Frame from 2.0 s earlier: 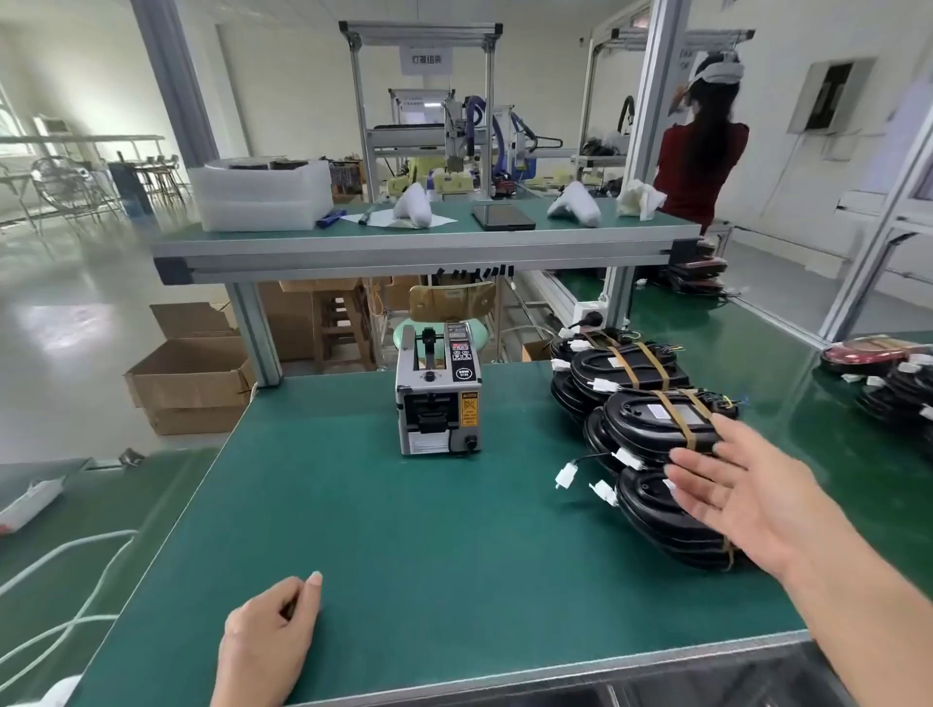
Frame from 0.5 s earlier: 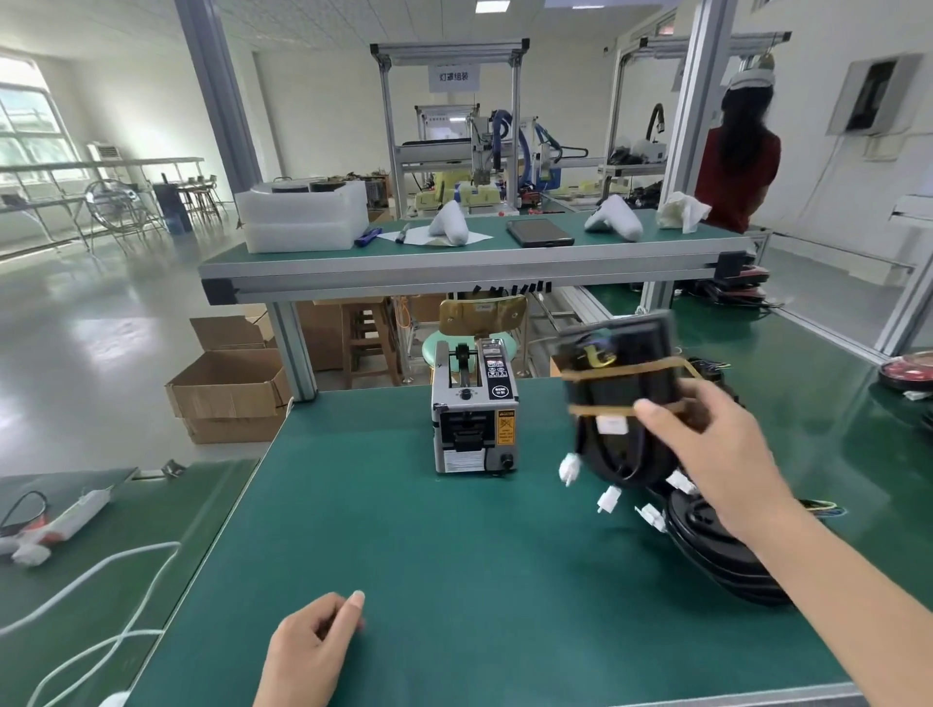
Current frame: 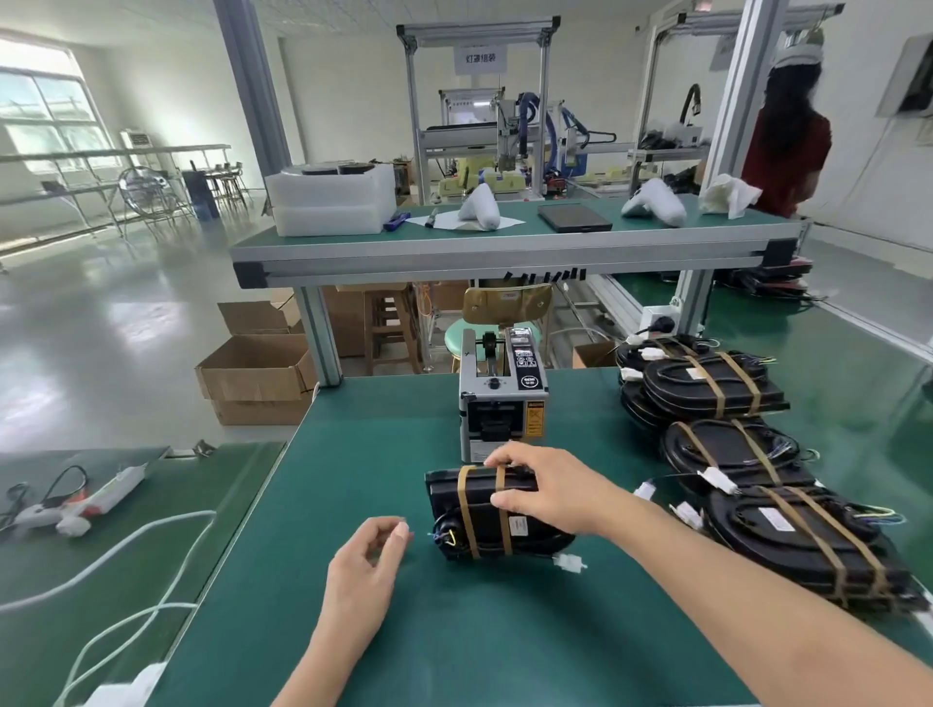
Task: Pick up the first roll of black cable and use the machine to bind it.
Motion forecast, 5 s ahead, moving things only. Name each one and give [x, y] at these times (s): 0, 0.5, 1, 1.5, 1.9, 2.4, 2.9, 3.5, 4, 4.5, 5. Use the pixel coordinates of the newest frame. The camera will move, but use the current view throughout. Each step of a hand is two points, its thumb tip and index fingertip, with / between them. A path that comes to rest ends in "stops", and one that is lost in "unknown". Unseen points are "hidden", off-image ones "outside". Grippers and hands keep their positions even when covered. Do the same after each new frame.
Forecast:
small piece of black tape: hidden hidden hidden hidden hidden hidden hidden hidden hidden [442, 478] [436, 496]
left hand: [401, 531]/[409, 532] [439, 509]/[446, 498] [442, 513]/[452, 502] [440, 521]/[448, 511] [442, 519]/[450, 509] [443, 511]/[450, 504] stops
right hand: [493, 496]/[486, 467] [500, 504]/[490, 474] [497, 503]/[488, 471] [503, 439]/[496, 443] [501, 422]/[503, 423] [500, 424]/[506, 426] [502, 421]/[506, 425] [502, 419]/[509, 423] [497, 451]/[497, 449] [449, 478]/[452, 486] [445, 484]/[453, 503]

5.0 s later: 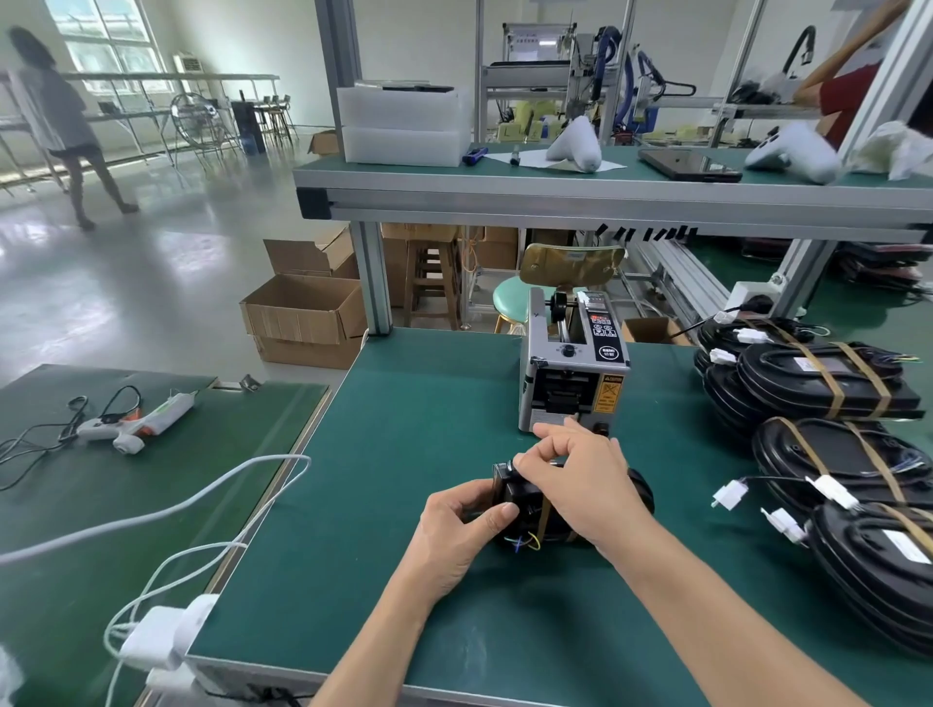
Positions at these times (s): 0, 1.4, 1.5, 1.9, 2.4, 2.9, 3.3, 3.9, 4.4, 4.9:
small piece of black tape: hidden hidden hidden hidden hidden hidden [605, 417] [596, 462] hidden hidden
right hand: [515, 457]/[524, 478] [510, 451]/[535, 464] [508, 452]/[535, 459] [539, 440]/[541, 456] [571, 393]/[575, 391] [571, 396]/[576, 394] [616, 416]/[613, 422] [596, 461]/[604, 472] [609, 463]/[606, 455] [622, 463]/[598, 481]

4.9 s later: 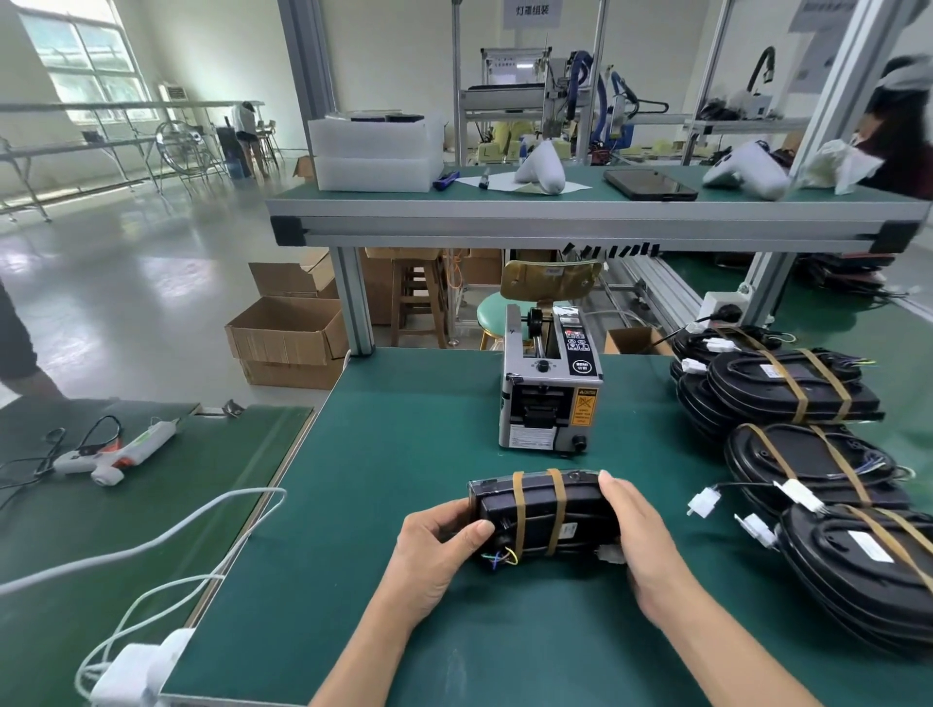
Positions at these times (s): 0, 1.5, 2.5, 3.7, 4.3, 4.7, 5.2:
black oval cable bundle with tan bands: [547, 515] [496, 517] [494, 517] [495, 515] [498, 524] stops
small piece of black tape: hidden hidden hidden [527, 414] [503, 449] [502, 459] [501, 459]
left hand: [494, 517]/[500, 494] [471, 508]/[486, 503] [470, 507]/[487, 507] [470, 508]/[485, 511] [480, 518]/[491, 512] stops
right hand: [597, 475]/[575, 495] [558, 420]/[549, 422] [548, 407]/[551, 409] [529, 419]/[532, 420] [506, 443]/[505, 452] stops

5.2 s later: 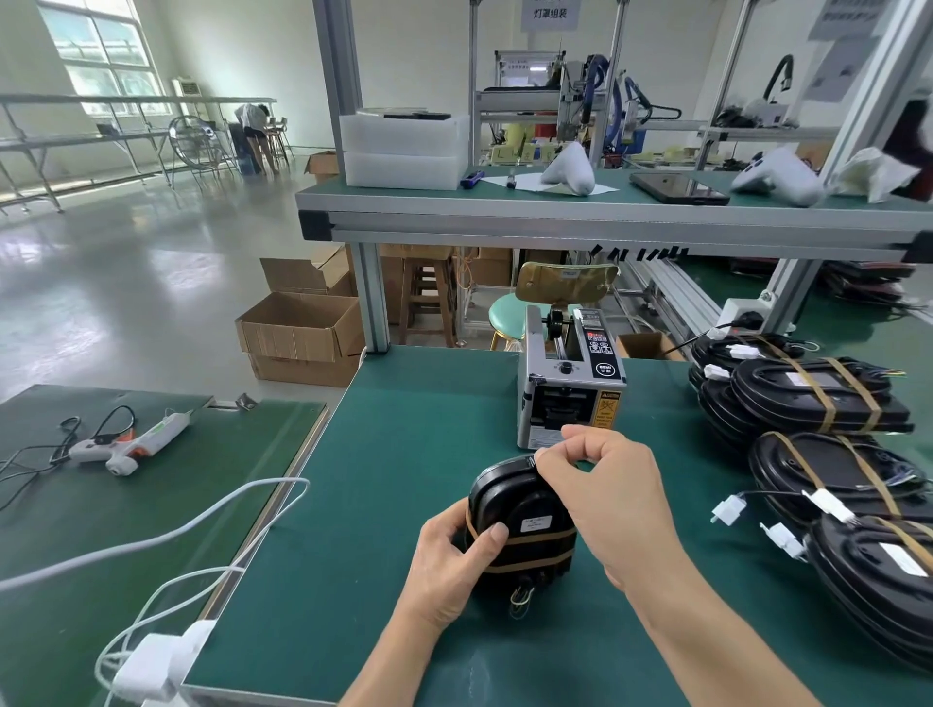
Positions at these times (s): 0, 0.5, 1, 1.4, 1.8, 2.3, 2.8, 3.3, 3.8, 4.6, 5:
black oval cable bundle with tan bands: [523, 525] [522, 524] [522, 524] [524, 526] [523, 518] [520, 503] [533, 526] [547, 529] stops
left hand: [509, 516]/[513, 514] [509, 517]/[511, 516] [510, 517]/[514, 511] [508, 516]/[510, 513] [505, 508]/[510, 515] [499, 503]/[515, 504] [503, 514]/[498, 485] [515, 514]/[509, 500] stops
right hand: [540, 450]/[537, 448] [534, 448]/[542, 475] [535, 450]/[547, 470] [544, 453]/[550, 458] [624, 447]/[603, 449] [568, 460]/[536, 460] [508, 491]/[520, 478] [585, 423]/[584, 432] [573, 416]/[580, 413] [558, 414]/[578, 415] [505, 439]/[511, 442]

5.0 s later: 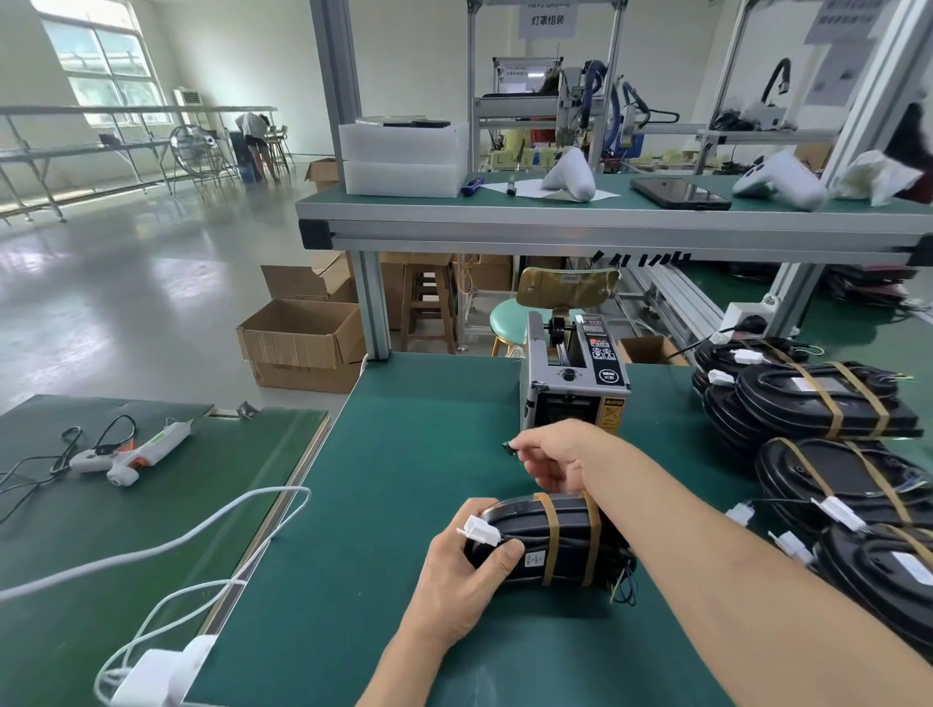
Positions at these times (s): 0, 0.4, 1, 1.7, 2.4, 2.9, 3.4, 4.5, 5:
small piece of black tape: [509, 446] [524, 425] [566, 455] [533, 518] hidden hidden hidden hidden hidden
left hand: [520, 525]/[511, 507] [519, 525]/[511, 506] [518, 524]/[509, 507] [532, 559]/[516, 524] stops
right hand: [508, 447]/[514, 451] [527, 425]/[526, 426] [565, 454]/[567, 458] [546, 522]/[543, 535] [542, 517]/[539, 538] [542, 516]/[542, 538] [538, 517]/[561, 552] [547, 509]/[563, 539] [556, 494]/[573, 523]

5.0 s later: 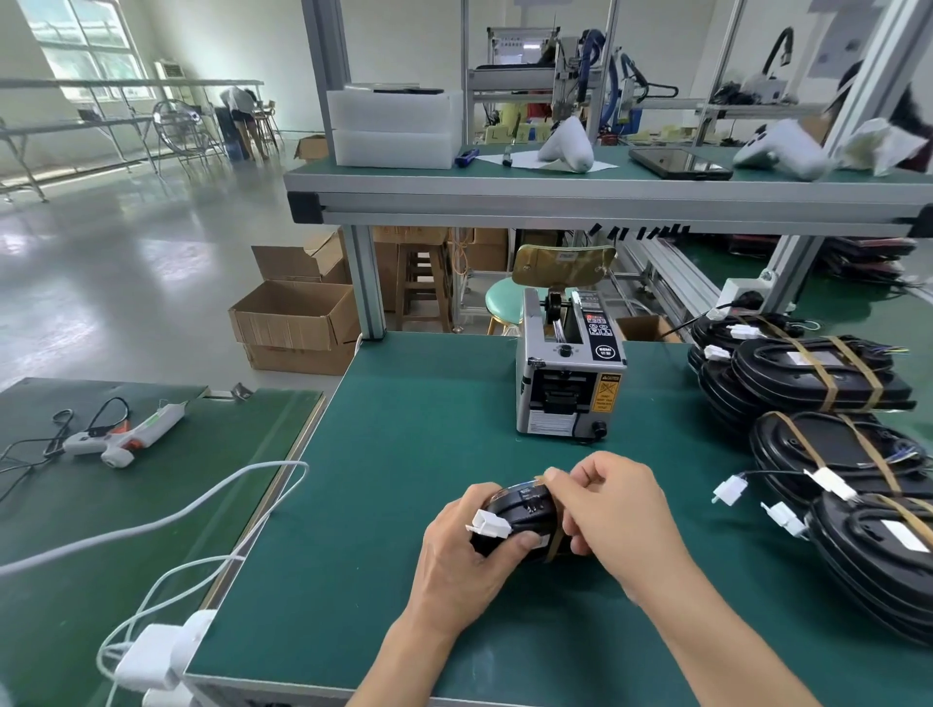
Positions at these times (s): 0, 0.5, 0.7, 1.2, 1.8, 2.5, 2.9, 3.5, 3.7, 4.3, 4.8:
black oval cable bundle with tan bands: [541, 519] [550, 514] [552, 513] [553, 487] [527, 498] [537, 508] stops
small piece of black tape: hidden hidden hidden hidden hidden hidden hidden hidden hidden [600, 442] [608, 471]
left hand: [532, 531]/[510, 502] [521, 517]/[507, 497] [519, 513]/[515, 497] [503, 509]/[471, 453] [487, 493]/[478, 461] [501, 508]/[486, 471] [503, 508]/[487, 472] [501, 507]/[485, 473] [502, 508]/[487, 473] [504, 512]/[486, 478] [506, 516]/[485, 482]
right hand: [553, 468]/[570, 496] [608, 499]/[594, 481] [609, 479]/[596, 475] [565, 470]/[575, 446] [580, 474]/[571, 467] [578, 406]/[573, 399] [566, 395]/[572, 396] [567, 391]/[579, 396] [564, 391]/[577, 395] [602, 444]/[603, 458] [609, 475]/[609, 488]

